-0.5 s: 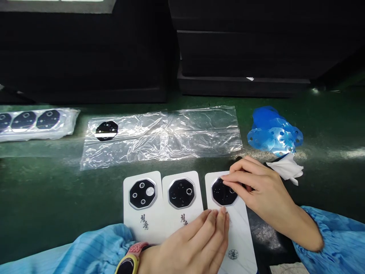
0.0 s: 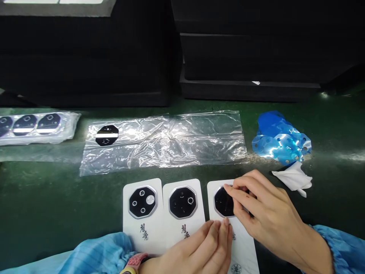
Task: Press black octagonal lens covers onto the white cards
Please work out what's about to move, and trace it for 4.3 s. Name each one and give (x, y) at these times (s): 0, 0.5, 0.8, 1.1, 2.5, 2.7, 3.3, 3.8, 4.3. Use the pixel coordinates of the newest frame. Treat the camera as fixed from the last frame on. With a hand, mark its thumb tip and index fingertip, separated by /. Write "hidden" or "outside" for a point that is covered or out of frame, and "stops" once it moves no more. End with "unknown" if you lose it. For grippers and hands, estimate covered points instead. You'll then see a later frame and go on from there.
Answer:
white card with black octagonal lens cover: (234, 232) (234, 232) (234, 232) (233, 232) outside outside outside outside (221, 272)
left hand: (215, 255)/(229, 232) (216, 248)/(226, 232) (216, 250)/(226, 231) (218, 254)/(230, 232) outside outside outside outside (216, 262)/outside
right hand: (239, 193)/(226, 195) (235, 208)/(222, 201) (256, 177)/(235, 173) (251, 183)/(241, 188) (230, 272)/outside outside (228, 270)/outside (223, 267)/outside outside

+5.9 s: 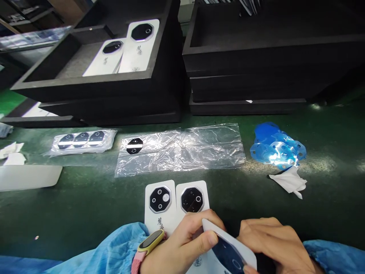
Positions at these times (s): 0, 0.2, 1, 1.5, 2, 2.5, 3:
white card with black octagonal lens cover: (227, 260) (224, 260) (219, 265) (221, 264) (218, 259) stops
left hand: (223, 228)/(218, 243) (225, 247)/(205, 261) outside (220, 267)/outside (219, 252)/(201, 264) (219, 224)/(202, 247) (215, 212)/(207, 247)
right hand: (242, 257)/(249, 268) (231, 230)/(251, 255) (224, 253)/(237, 266) (219, 254)/(238, 266) unknown

